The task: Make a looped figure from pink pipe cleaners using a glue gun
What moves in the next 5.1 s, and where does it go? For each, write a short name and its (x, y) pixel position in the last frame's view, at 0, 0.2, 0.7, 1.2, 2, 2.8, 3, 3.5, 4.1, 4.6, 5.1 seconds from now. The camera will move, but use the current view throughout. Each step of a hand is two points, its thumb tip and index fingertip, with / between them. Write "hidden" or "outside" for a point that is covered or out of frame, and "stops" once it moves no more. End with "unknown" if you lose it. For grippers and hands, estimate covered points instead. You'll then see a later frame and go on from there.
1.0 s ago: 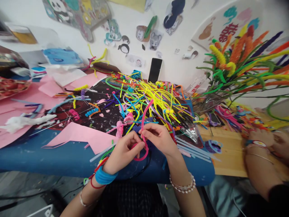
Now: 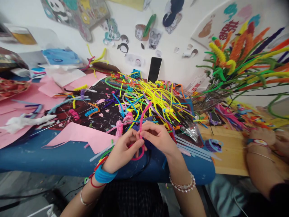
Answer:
pink pipe cleaner: (141, 139) (141, 138) (138, 140) (133, 146) (131, 149) (133, 147) (133, 147) (133, 148) (134, 157) (134, 158) (136, 154)
left hand: (144, 138)/(140, 141) (144, 139)/(142, 141) (142, 140)/(140, 144) (132, 139)/(134, 142) (134, 150)/(134, 143) (134, 149)/(130, 145) (135, 148)/(133, 152) (133, 148)/(135, 148) (135, 156)/(137, 157) (136, 156)/(138, 159) (137, 156)/(139, 156)
right hand: (139, 132)/(140, 136) (139, 133)/(139, 136) (148, 130)/(147, 125) (139, 154)/(138, 156) (140, 150)/(138, 151) (144, 151)/(139, 151) (144, 151)/(140, 151) (144, 151)/(139, 151) (143, 158)/(143, 159) (143, 157)/(142, 159) (144, 154)/(143, 160)

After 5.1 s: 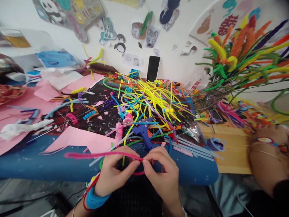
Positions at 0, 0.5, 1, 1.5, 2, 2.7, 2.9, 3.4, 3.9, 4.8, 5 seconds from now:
pink pipe cleaner: (136, 158) (136, 154) (138, 147) (140, 145) (140, 142) (138, 143) (139, 146) stops
left hand: (137, 160)/(140, 161) (135, 153)/(136, 155) (136, 144)/(136, 146) (139, 144)/(141, 148) (137, 141)/(140, 145) (135, 144)/(139, 142) (136, 146)/(139, 144) (134, 146)/(138, 144) (136, 144)/(141, 143) (137, 145)/(142, 144) (137, 146)/(142, 146)
right hand: (145, 158)/(144, 164) (147, 156)/(145, 156) (151, 155)/(150, 153) (151, 147)/(146, 149) (149, 144)/(145, 145) (142, 146)/(137, 141) (143, 146)/(138, 143) (167, 154)/(158, 163) (159, 149)/(159, 150) (166, 143)/(163, 152) (162, 144)/(163, 155)

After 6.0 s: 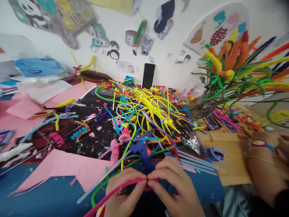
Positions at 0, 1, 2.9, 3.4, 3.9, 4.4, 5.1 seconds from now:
pink pipe cleaner: (141, 180) (145, 183) hidden hidden (153, 189) (163, 178) (162, 187)
right hand: (149, 180)/(149, 180) (182, 170)/(183, 176) unknown

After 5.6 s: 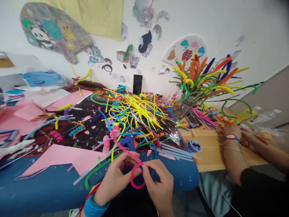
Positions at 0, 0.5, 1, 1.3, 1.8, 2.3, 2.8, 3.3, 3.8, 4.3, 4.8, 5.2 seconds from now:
pink pipe cleaner: (138, 165) (135, 170) (141, 161) (145, 161) (138, 167) (132, 165) (132, 169) (140, 179) (141, 171) (141, 169) (133, 174) (124, 145)
left hand: (142, 168)/(141, 158) (142, 167)/(144, 169) (139, 159)/(136, 174) (141, 169)/(142, 174) (143, 169)/(143, 166) (138, 164)/(139, 170) (136, 168)/(138, 170) (140, 180)/(141, 184) (138, 170)/(136, 176) (139, 177)/(144, 180) (134, 190)/(138, 191) (122, 147)/(123, 146)
right hand: (146, 165)/(142, 168) (146, 169)/(142, 172) (150, 164)/(147, 166) (151, 165)/(150, 166) (145, 168)/(142, 173) (139, 174)/(136, 173) (136, 179)/(136, 177) (138, 184)/(137, 190) (155, 171)/(143, 168) (146, 165)/(143, 173) (145, 159)/(136, 159) (162, 124)/(163, 121)

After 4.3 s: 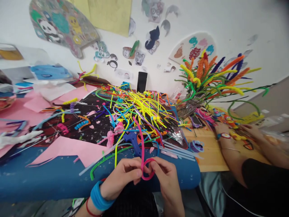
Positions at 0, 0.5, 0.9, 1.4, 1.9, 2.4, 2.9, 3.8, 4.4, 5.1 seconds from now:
pink pipe cleaner: (144, 164) (138, 168) (128, 141) (123, 134) (125, 133) (129, 129) (131, 132) (130, 131) (124, 134) (139, 149)
black scissors: hidden hidden (169, 121) (174, 124) (165, 135) (149, 156) (145, 159) (143, 154) (145, 150) hidden
left hand: (144, 172)/(148, 175) (139, 183)/(143, 185) (127, 142)/(128, 141) (121, 137)/(123, 138) (127, 138)/(128, 139) (133, 136)/(133, 143) (134, 140)/(130, 151) (133, 140)/(129, 153) (131, 140)/(131, 150) (141, 145)/(143, 145)
right hand: (150, 161)/(146, 169) (150, 155)/(140, 155) (165, 123)/(167, 120) (172, 122)/(174, 122) unknown

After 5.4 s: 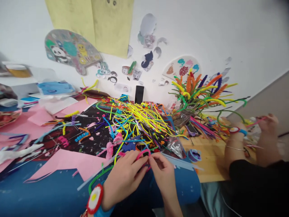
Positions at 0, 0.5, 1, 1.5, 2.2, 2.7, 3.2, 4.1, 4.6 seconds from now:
pink pipe cleaner: (144, 159) (146, 166) (132, 159) (127, 165) (120, 171) (118, 168) (118, 173) (113, 178) (120, 174)
left hand: (144, 166)/(150, 159) (143, 171)/(145, 170) (132, 164)/(134, 151) (127, 166)/(134, 164) (101, 159)/(117, 152) (121, 153)/(122, 163) (124, 156)/(122, 165) (110, 156)/(115, 172) (117, 164)/(124, 163)
right hand: (149, 156)/(148, 160) (150, 161)/(149, 169) (139, 156)/(138, 164) (132, 161)/(135, 168) (128, 170)/(130, 179) (128, 181)/(124, 176) (124, 184)/(122, 181) (115, 185)/(111, 190) (124, 182)/(120, 187)

